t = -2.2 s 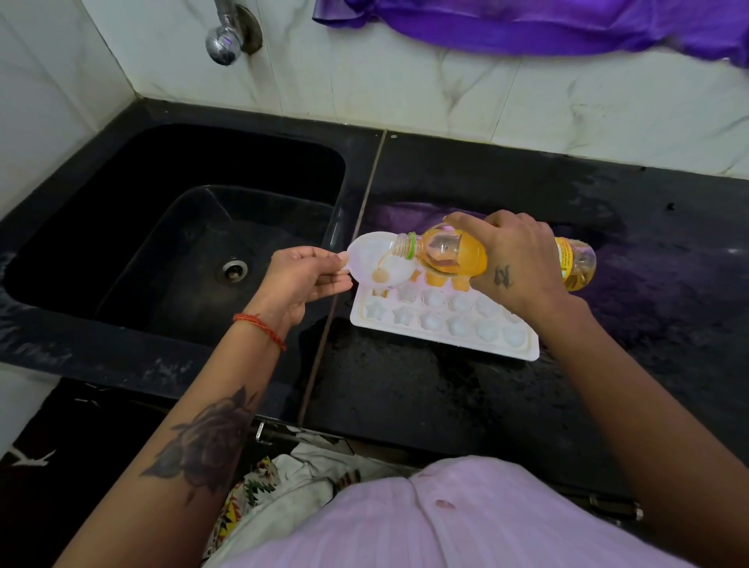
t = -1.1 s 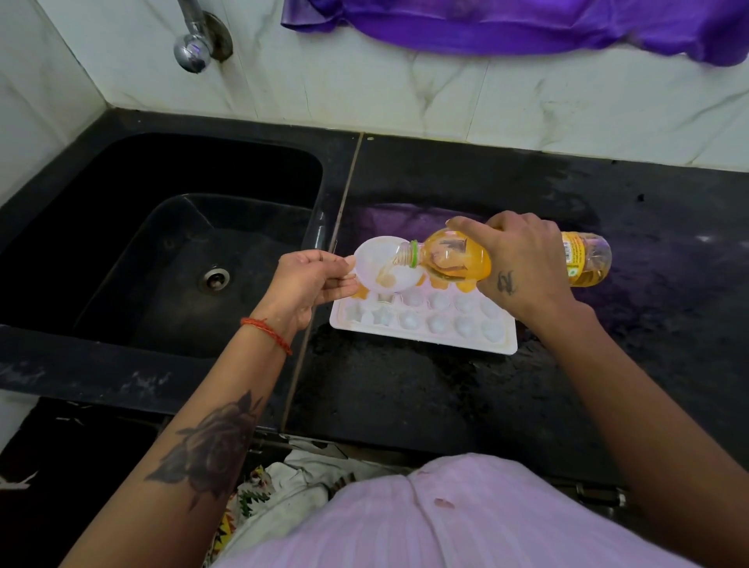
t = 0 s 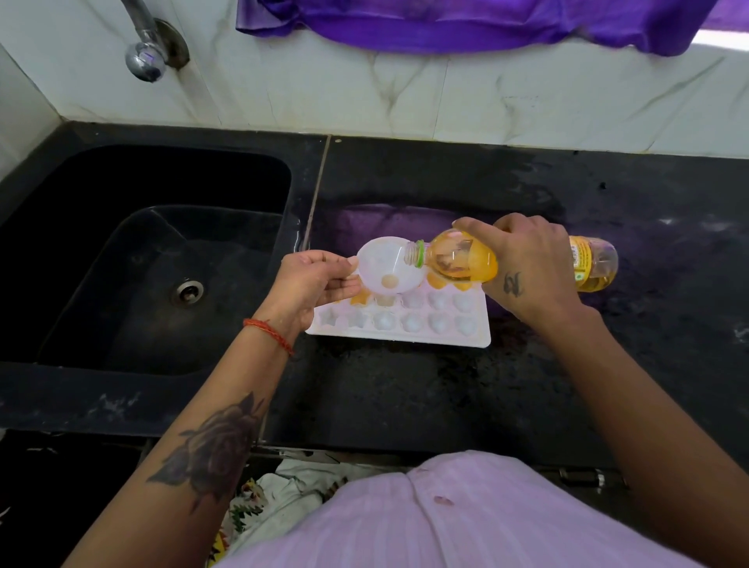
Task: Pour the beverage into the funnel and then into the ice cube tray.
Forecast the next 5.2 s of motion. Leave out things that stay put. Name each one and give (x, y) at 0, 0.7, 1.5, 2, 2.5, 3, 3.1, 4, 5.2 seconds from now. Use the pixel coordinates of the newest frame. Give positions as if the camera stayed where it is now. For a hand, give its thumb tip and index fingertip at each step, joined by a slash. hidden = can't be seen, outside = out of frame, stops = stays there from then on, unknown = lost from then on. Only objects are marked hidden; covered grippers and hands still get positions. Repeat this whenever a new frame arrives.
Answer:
plastic beverage bottle with yellow label: (513, 259) (516, 264) (546, 269) (548, 270) (548, 270) (577, 275) (577, 275) (594, 285) (548, 275)
small white funnel: (390, 266) (401, 263) (421, 269) (421, 269) (428, 264) (448, 270) (449, 270) (467, 267) (442, 267)
left hand: (357, 264)/(355, 268) (368, 261)/(366, 264) (387, 267)/(386, 269) (386, 265)/(387, 267) (394, 261)/(392, 263) (415, 264)/(412, 266) (415, 265)/(412, 267) (430, 261)/(430, 264) (407, 261)/(402, 266)
right hand: (483, 268)/(464, 217) (484, 277)/(475, 221) (523, 273)/(501, 222) (521, 274)/(502, 220) (523, 278)/(509, 219) (542, 279)/(529, 226) (540, 279)/(528, 225) (562, 290)/(557, 230) (524, 297)/(517, 226)

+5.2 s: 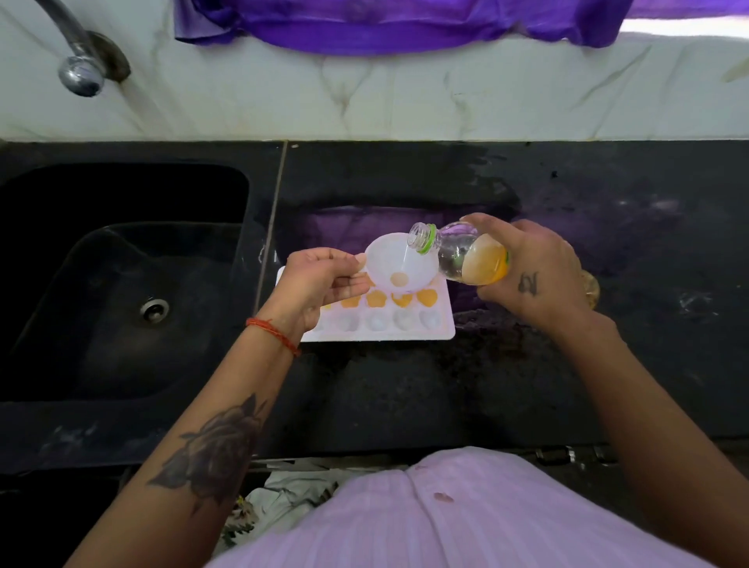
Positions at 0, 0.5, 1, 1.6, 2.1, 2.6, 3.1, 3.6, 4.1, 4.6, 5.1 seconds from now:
plastic beverage bottle with yellow label: (501, 263) (396, 263) (391, 278) (403, 276) (405, 275) (404, 275) (423, 277) (434, 278) (429, 282) (466, 289) (470, 287)
small white funnel: (400, 263) (278, 284) (286, 297) (286, 297) (286, 299) (285, 298) (309, 292) (314, 298) (316, 292) (343, 293) (344, 294)
left hand: (365, 260)/(360, 266) (239, 288)/(236, 293) (249, 302)/(245, 306) (247, 305)/(245, 306) (246, 305)/(246, 307) (246, 303)/(243, 306) (271, 295)/(267, 301) (277, 302)/(276, 303) (277, 298)/(276, 300) (306, 292)/(303, 298) (309, 294)/(306, 299)
right hand: (481, 287)/(468, 218) (380, 296)/(358, 225) (377, 297)/(346, 241) (386, 287)/(351, 238) (389, 285)/(354, 239) (387, 289)/(355, 238) (407, 290)/(376, 236) (412, 289)/(380, 239) (417, 305)/(391, 242) (444, 299)/(418, 243) (446, 293)/(418, 241)

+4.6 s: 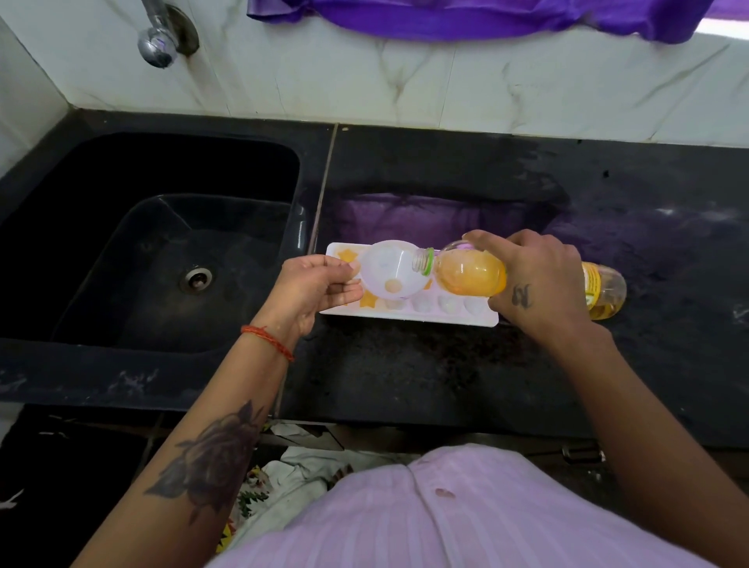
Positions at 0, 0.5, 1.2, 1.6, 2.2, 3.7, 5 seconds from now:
plastic beverage bottle with yellow label: (517, 276) (522, 274) (523, 272) (520, 274) (552, 285) (556, 281) (586, 290)
small white funnel: (394, 271) (396, 272) (396, 272) (404, 267) (430, 277) (436, 269) (465, 271)
left hand: (360, 267)/(356, 272) (362, 269)/(359, 273) (363, 270)/(359, 274) (367, 266)/(366, 268) (400, 271)/(392, 275) (402, 263)/(398, 267) (431, 261)/(428, 265)
right hand: (494, 285)/(472, 227) (495, 279)/(473, 225) (493, 280)/(472, 224) (497, 285)/(480, 224) (525, 290)/(507, 232) (528, 288)/(517, 228) (552, 296)/(549, 237)

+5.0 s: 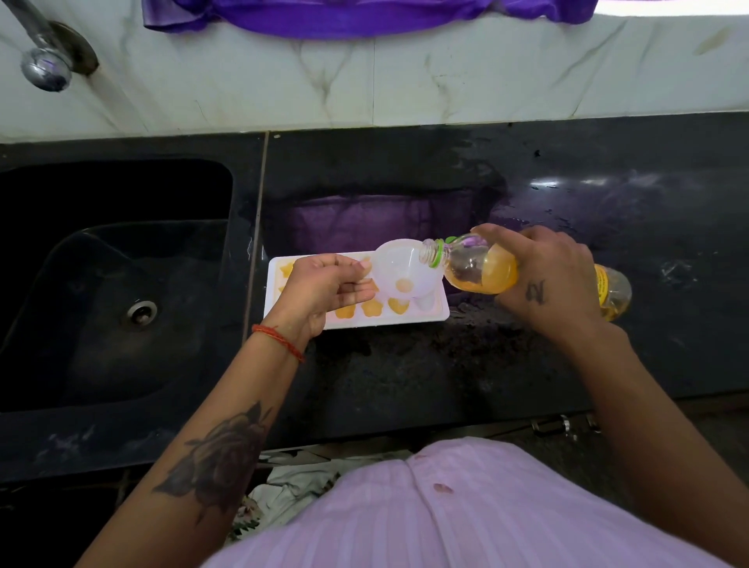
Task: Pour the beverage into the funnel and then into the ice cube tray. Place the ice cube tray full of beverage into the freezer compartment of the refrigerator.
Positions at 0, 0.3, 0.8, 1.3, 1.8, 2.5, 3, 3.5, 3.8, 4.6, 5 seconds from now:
plastic beverage bottle with yellow label: (524, 272) (546, 271) (558, 282) (557, 279) (556, 279) (516, 225) (426, 156) (414, 172) (414, 177) stops
small white funnel: (406, 271) (430, 267) (430, 275) (429, 275) (429, 275) (423, 238) (349, 190) (327, 192) (325, 189) (316, 196) (316, 196)
green bottle cap: (452, 240) (452, 240) (452, 240) (452, 240) (452, 240) (452, 240) (452, 240) (452, 240) (453, 241) (425, 69) (424, 82)
left hand: (371, 265)/(368, 270) (392, 262)/(391, 265) (396, 269)/(394, 273) (396, 269)/(392, 273) (397, 268)/(394, 272) (386, 235)/(385, 240) (323, 205)/(323, 204) (310, 208)/(308, 213) (336, 198)/(311, 173) (450, 149)/(418, 101) (450, 153)/(416, 103)
right hand: (493, 283)/(481, 226) (513, 280)/(507, 222) (519, 286)/(509, 232) (518, 285)/(507, 233) (514, 284)/(506, 231) (488, 251)/(504, 166) (408, 163)/(441, 105) (395, 186)/(425, 128) (449, 245)/(445, 215) (422, 78)/(403, 65) (419, 88)/(405, 88)

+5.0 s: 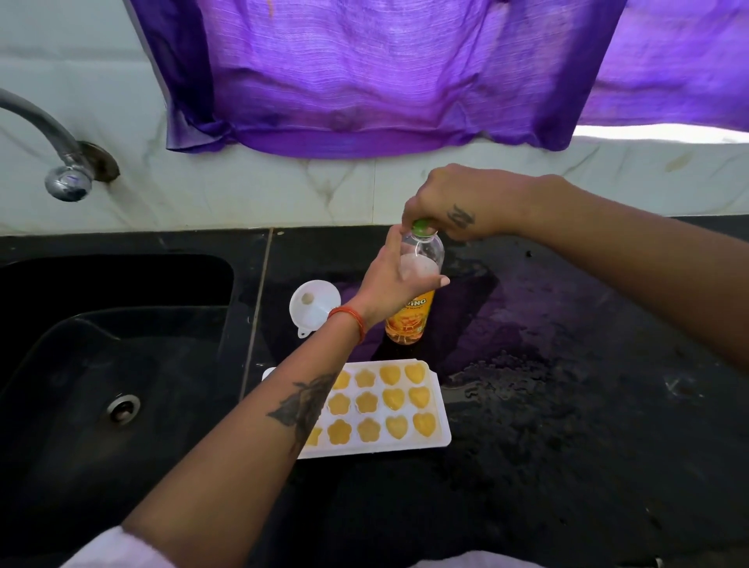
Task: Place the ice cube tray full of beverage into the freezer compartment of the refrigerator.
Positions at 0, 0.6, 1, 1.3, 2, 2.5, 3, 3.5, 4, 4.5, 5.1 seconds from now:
plastic beverage bottle with yellow label: (413, 289) (413, 286) (416, 288) (417, 286) (413, 287) (414, 289) (417, 285) (404, 246) (389, 193) stops
small white funnel: (315, 306) (315, 306) (315, 306) (315, 306) (315, 306) (315, 306) (315, 306) (315, 306) (314, 310) (320, 305) (322, 251)
green bottle cap: (423, 226) (419, 219) (431, 225) (431, 216) (425, 219) (425, 222) (430, 225) (409, 176) (394, 136) stops
left hand: (448, 278)/(414, 229) (447, 280)/(416, 231) (450, 284)/(421, 233) (451, 281)/(422, 228) (434, 289)/(409, 228) (427, 297)/(409, 246) (416, 321)/(401, 264) (338, 268)/(335, 257) (309, 270)/(299, 295) (322, 286)/(320, 289) (326, 237)/(317, 228)
right hand: (418, 224)/(405, 221) (412, 222)/(416, 207) (422, 229)/(414, 212) (407, 213)/(442, 220) (415, 217)/(428, 210) (409, 215)/(418, 205) (420, 293)/(461, 251) (388, 281)/(412, 248) (372, 224)/(399, 200) (396, 297)/(398, 282) (422, 365)/(408, 357)

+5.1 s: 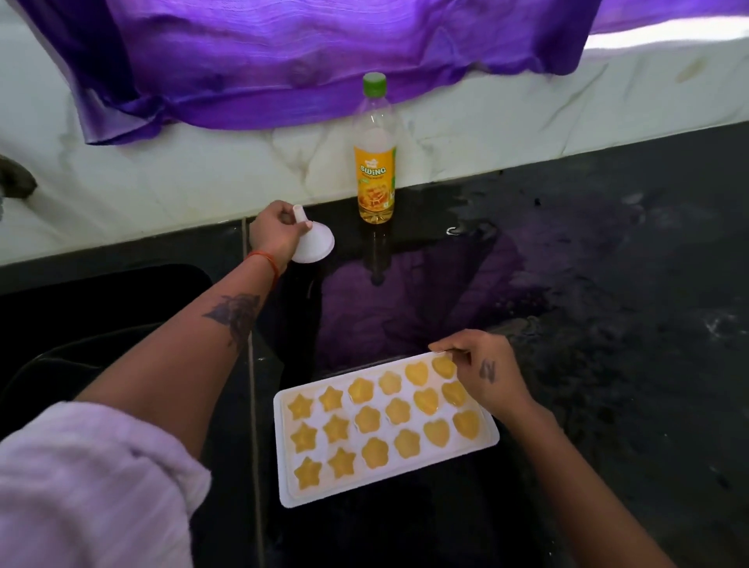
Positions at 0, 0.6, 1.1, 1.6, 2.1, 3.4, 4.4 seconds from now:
left hand: (310, 222)/(297, 214) (296, 253)/(280, 232) outside outside outside unknown
right hand: (449, 353)/(432, 348) (449, 357)/(431, 351) (388, 407)/(370, 380) outside outside unknown

